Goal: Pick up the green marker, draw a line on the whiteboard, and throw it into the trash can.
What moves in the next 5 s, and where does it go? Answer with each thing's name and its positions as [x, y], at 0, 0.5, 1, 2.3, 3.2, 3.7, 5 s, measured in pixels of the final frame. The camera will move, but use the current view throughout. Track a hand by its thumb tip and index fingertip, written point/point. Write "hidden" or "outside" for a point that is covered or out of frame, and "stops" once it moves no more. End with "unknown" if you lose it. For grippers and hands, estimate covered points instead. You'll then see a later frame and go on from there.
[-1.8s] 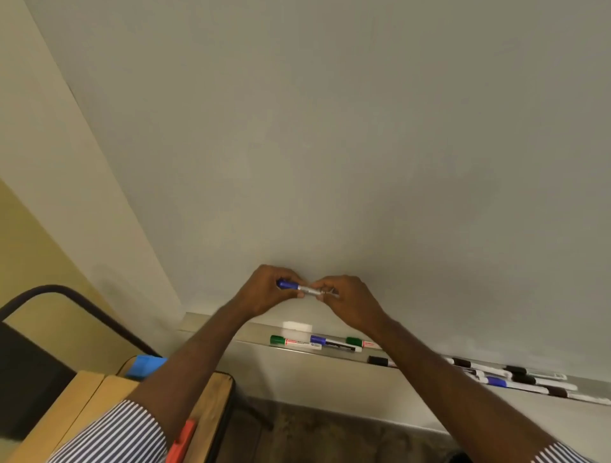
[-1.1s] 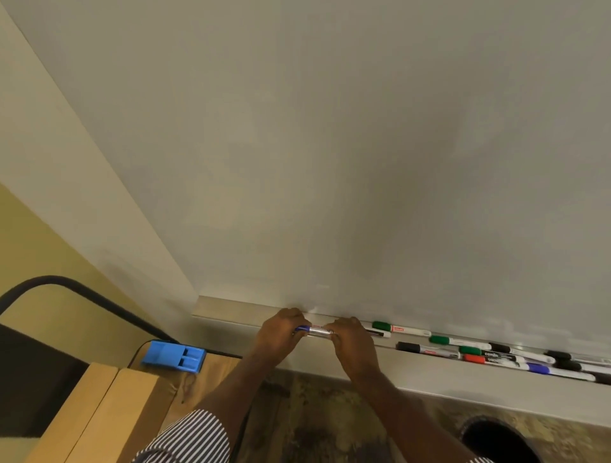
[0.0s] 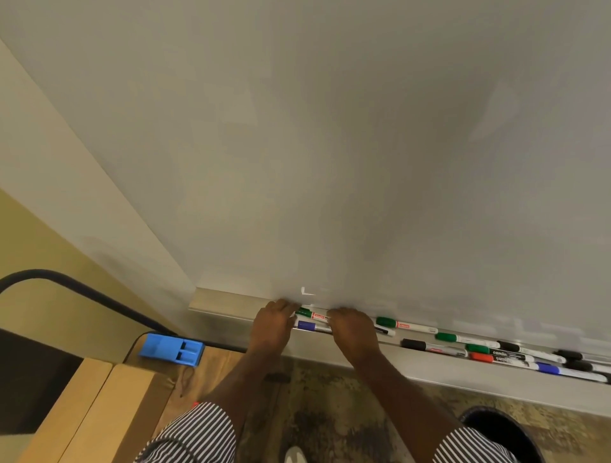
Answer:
green marker with red label: [319, 317] [319, 310] [330, 294] outside hidden hidden hidden
green marker cap: [305, 312] [302, 308] [312, 296] outside hidden hidden hidden
left hand: [297, 317]/[297, 304] [298, 314]/[299, 302] [312, 299]/[308, 289] outside unknown
right hand: [330, 324]/[330, 314] [328, 315]/[328, 312] [347, 296]/[345, 285] unknown

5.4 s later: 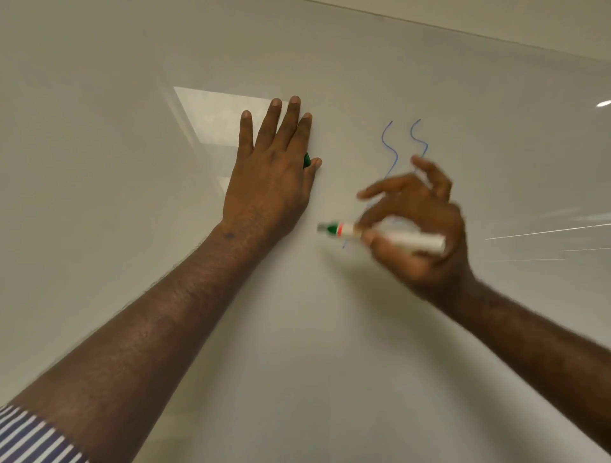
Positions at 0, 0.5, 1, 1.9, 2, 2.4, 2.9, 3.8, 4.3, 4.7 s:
green marker with red label: [382, 237] [408, 111] [406, 225] [443, 404] [441, 454] outside outside outside outside outside
green marker cap: [306, 160] [306, 160] [307, 161] [211, 279] [201, 310] [204, 404] [240, 435] outside outside outside
left hand: [312, 154]/[300, 111] [312, 154]/[300, 111] [311, 155]/[300, 111] [207, 262]/[232, 229] [181, 292]/[213, 254] [175, 388]/[227, 329] [225, 409]/[280, 354] [168, 461]/[236, 453] outside outside
right hand: [365, 227]/[364, 231] [398, 100]/[398, 113] [391, 213]/[390, 220] [377, 326]/[361, 326] [369, 348]/[356, 345] [332, 435]/[327, 422] [312, 451]/[308, 439] outside outside outside

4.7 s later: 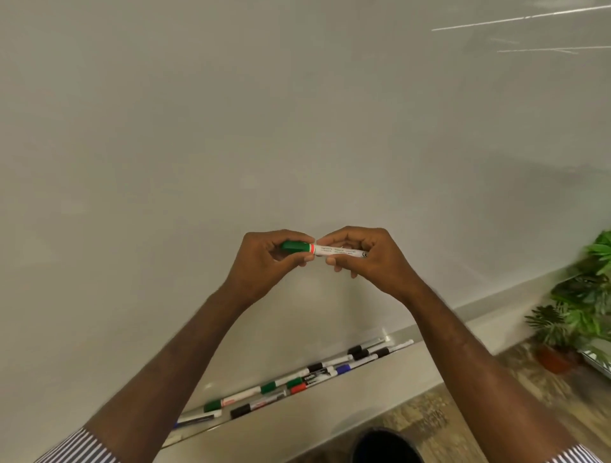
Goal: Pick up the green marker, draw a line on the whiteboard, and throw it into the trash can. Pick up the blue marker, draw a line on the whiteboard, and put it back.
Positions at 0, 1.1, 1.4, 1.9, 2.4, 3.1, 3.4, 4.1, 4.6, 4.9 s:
green marker with red label: [324, 250] [432, 393] [429, 409] [400, 445] hidden hidden hidden hidden hidden hidden
blue marker with black label: [195, 419] [195, 419] [195, 419] [195, 419] [195, 419] [195, 419] [181, 420] [222, 380] [251, 309] [272, 258]
green marker cap: [295, 246] [416, 389] hidden hidden hidden hidden hidden hidden hidden hidden
blue marker cap: [168, 425] [168, 425] [168, 425] [168, 425] [168, 425] [168, 425] [172, 422] [200, 370] [226, 321] [240, 268]
left hand: [311, 256]/[311, 240] [425, 392]/[422, 390] [426, 395]/[420, 377] [359, 388]/[358, 363] [250, 411]/[249, 382] [202, 430]/[202, 405] [205, 430]/[210, 408] [210, 384]/[211, 376] [229, 315]/[230, 311] [241, 258]/[244, 267]
right hand: [328, 256]/[321, 241] [438, 396]/[433, 388] [437, 398]/[433, 383] [366, 384]/[366, 361] [264, 393]/[259, 380] [220, 429]/[216, 422] [224, 427]/[223, 419] [234, 365]/[231, 364] [280, 288]/[276, 288] [286, 245]/[273, 233]

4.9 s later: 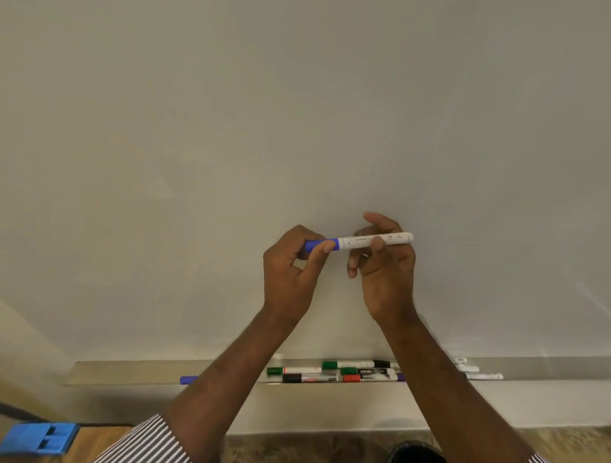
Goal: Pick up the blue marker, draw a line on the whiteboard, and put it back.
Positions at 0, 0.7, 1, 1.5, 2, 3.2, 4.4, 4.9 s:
blue marker with black label: [359, 242] [391, 135] [377, 132] [376, 151] [450, 58] hidden outside outside
blue marker cap: [321, 245] [343, 131] [325, 120] [321, 134] [275, 57] outside outside outside
left hand: [326, 235]/[326, 245] [351, 113]/[372, 112] [329, 98]/[357, 100] [294, 109]/[331, 114] [288, 25]/[309, 51] unknown
right hand: [380, 231]/[367, 214] [405, 98]/[376, 108] [370, 97]/[363, 114] [371, 120]/[366, 138] [435, 17]/[420, 17] unknown

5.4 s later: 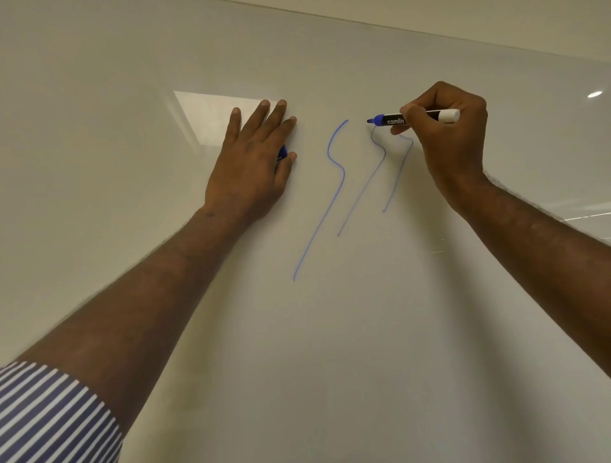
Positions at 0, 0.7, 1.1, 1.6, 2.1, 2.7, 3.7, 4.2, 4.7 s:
blue marker with black label: [413, 118] [406, 169] [366, 261] [376, 282] [385, 375] outside outside outside outside
blue marker cap: [283, 153] [280, 153] [278, 165] [255, 200] [214, 326] [233, 438] outside outside outside
left hand: [288, 149]/[287, 115] [288, 150]/[288, 116] [288, 161]/[285, 126] [273, 194]/[277, 170] [219, 312]/[251, 291] [229, 408]/[243, 349] [262, 437]/[290, 439] outside/[256, 443] outside
right hand: [410, 111]/[405, 122] [404, 161]/[404, 171] [358, 251]/[362, 259] [366, 271]/[362, 279] [372, 361]/[368, 353] outside/[341, 441] [306, 459]/[308, 461] outside outside

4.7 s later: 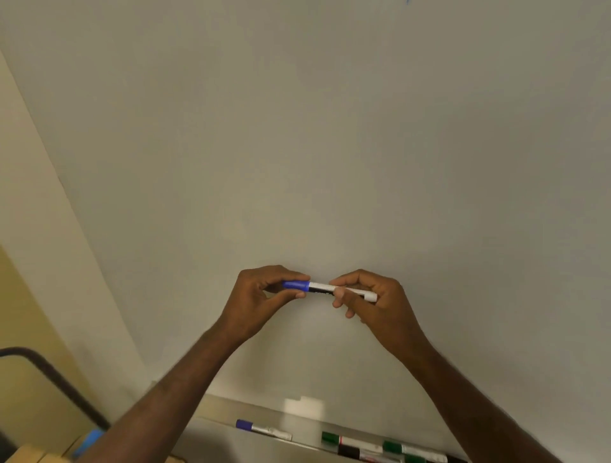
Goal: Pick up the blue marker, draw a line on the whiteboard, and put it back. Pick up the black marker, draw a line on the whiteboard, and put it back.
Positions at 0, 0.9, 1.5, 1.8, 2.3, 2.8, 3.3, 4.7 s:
blue marker with black label: [330, 290] [277, 397] [265, 412] [264, 414] [263, 419] [270, 422] stops
black-capped marker: [368, 456] [368, 456] [368, 456] [368, 456] [368, 456] [368, 456] [368, 456] [395, 424]
blue marker cap: [296, 285] [260, 392] [249, 409] [248, 412] [248, 417] stops
left hand: [304, 291]/[308, 278] [261, 392]/[265, 389] [248, 408]/[251, 400] [240, 412]/[248, 404] [242, 423]/[249, 411] [264, 418]/[268, 406] [334, 445]/[341, 436] [370, 424]/[374, 409]
right hand: [339, 288]/[334, 288] [296, 432]/[291, 414] outside/[278, 438] [282, 429]/[275, 414] [279, 429]/[277, 420] [295, 451]/[288, 430] [367, 455]/[361, 439] [396, 425]/[395, 418]

